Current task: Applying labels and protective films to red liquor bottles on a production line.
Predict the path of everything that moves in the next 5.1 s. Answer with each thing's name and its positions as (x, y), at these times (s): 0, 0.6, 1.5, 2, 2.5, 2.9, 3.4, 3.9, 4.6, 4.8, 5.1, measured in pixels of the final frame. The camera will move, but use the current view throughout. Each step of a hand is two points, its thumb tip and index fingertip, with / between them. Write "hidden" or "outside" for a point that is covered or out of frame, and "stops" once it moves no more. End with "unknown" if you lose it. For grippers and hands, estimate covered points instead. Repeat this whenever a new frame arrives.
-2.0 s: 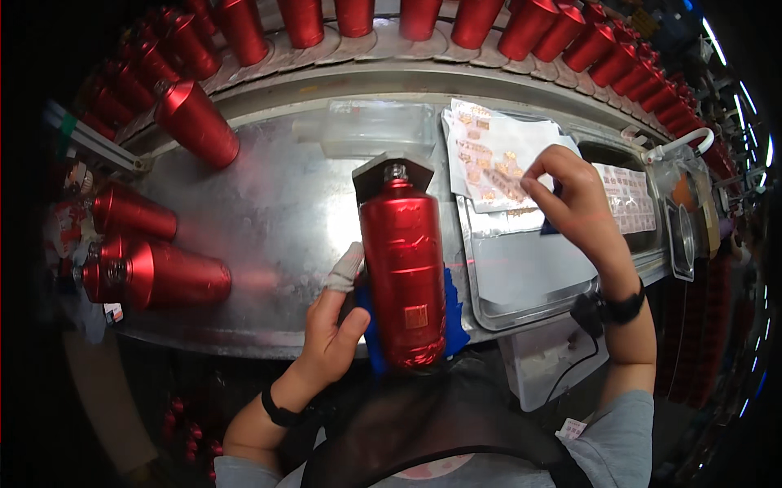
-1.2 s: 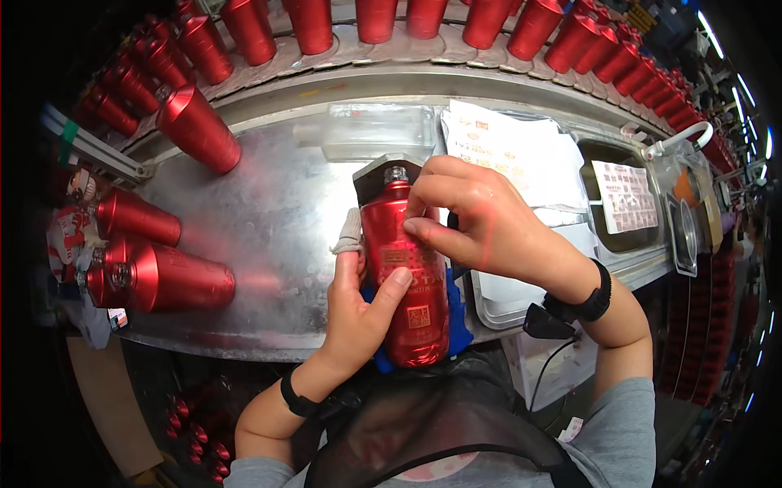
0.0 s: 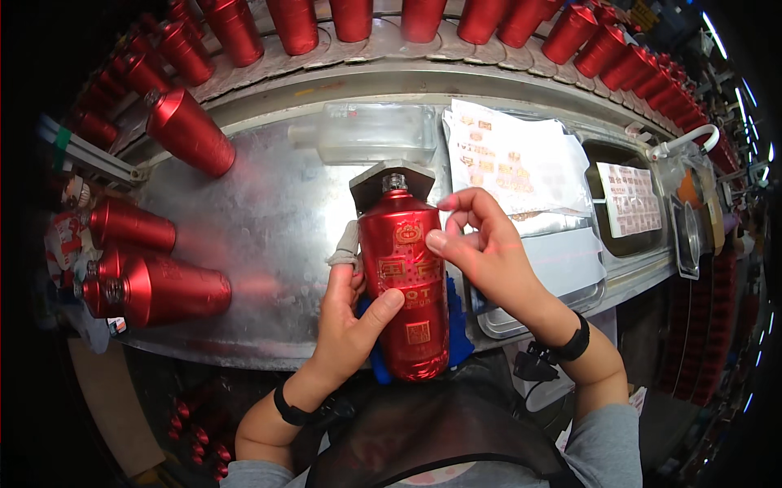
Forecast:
left hand: (400, 292)/(364, 228) (399, 287)/(371, 230) (402, 297)/(372, 237) (401, 290)/(376, 236) (388, 266)/(358, 214) (395, 224)/(384, 196) (392, 228)/(380, 198) unknown
right hand: (425, 238)/(440, 208) (401, 225)/(428, 204) (414, 253)/(426, 205) (404, 227)/(427, 206) (413, 232)/(427, 204) (409, 243)/(424, 207) (410, 234)/(426, 205) (410, 241)/(424, 207) (412, 235)/(424, 206) stops

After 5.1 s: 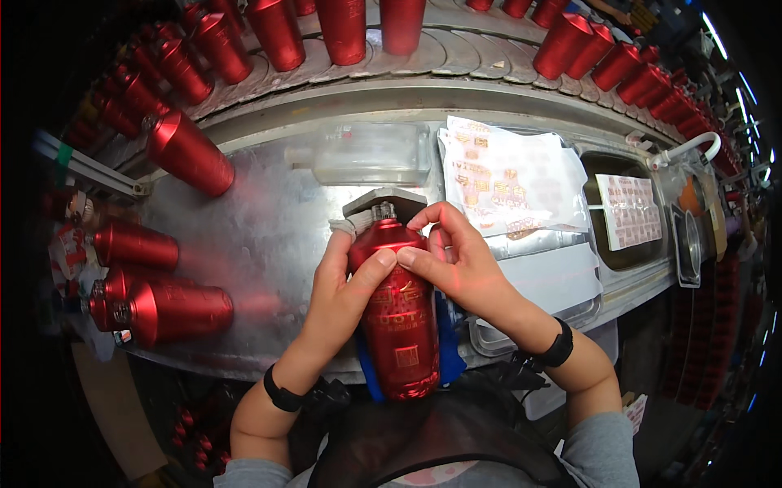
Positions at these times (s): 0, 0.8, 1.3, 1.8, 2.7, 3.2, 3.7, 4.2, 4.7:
gold lettering decal label: (397, 293) (398, 289) (399, 288) (395, 287) (393, 283) (397, 282) (402, 280) (410, 278) (406, 284)
left hand: (388, 250)/(382, 220) (382, 293)/(355, 232) (390, 294)/(357, 229) (404, 287)/(356, 226) (397, 323)/(359, 258) (391, 315)/(361, 257) (369, 306)/(357, 257) unknown
right hand: (399, 258)/(415, 232) (414, 297)/(418, 228) (422, 291)/(419, 226) (420, 281)/(414, 226) (417, 311)/(424, 244) (408, 313)/(426, 243) (427, 307)/(427, 254) (430, 299)/(427, 257) (485, 240)/(464, 238)

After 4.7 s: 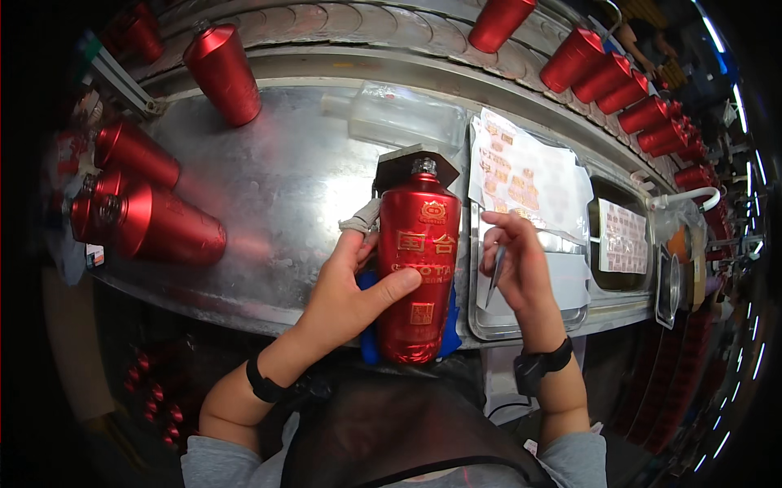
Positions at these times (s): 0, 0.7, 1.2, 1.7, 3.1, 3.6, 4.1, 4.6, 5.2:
small blue squeegee: (495, 273) (474, 215) (466, 218) (460, 306) (442, 250) (434, 300) (481, 272) (457, 330) (458, 287)
left hand: (413, 272)/(387, 208) (421, 279)/(388, 207) (414, 281)/(386, 213) (401, 269)/(383, 217) (379, 263)/(375, 215) (390, 254)/(385, 208) (403, 289)/(394, 228) (439, 287)/(434, 249) (389, 314)/(387, 263)
right hand: (501, 222)/(479, 218) (465, 206)/(480, 180) (464, 229)/(464, 205) (447, 306)/(459, 285) (438, 282)/(431, 258) (437, 326)/(432, 310) (481, 253)/(487, 244) (442, 284)/(445, 259) (450, 274)/(463, 261)

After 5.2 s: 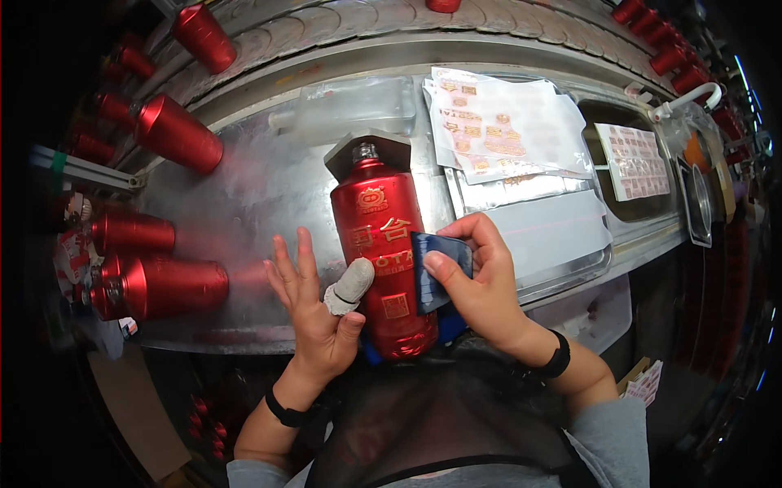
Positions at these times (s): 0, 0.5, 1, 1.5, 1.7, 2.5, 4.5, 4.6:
red liquor bottle: (384, 256) (386, 258) (386, 258) (386, 258) (386, 258) (386, 258) (322, 464) (327, 464)
small blue squeegee: (440, 268) (437, 257) (474, 269) (453, 261) (451, 262) (437, 232) (371, 196) (378, 188)
left hand: (367, 315)/(364, 262) (361, 315)/(359, 260) (409, 310)/(404, 270) (387, 278)/(386, 231) (382, 258)/(383, 216) (335, 253)/(326, 197) (304, 478)/(307, 478) (311, 481)/(314, 481)
right hand: (427, 257)/(440, 238) (445, 259)/(450, 237) (463, 276)/(475, 258) (441, 265)/(453, 242) (438, 266)/(449, 245) (424, 246)/(434, 223) (366, 215)/(332, 177) (368, 204)/(335, 169)

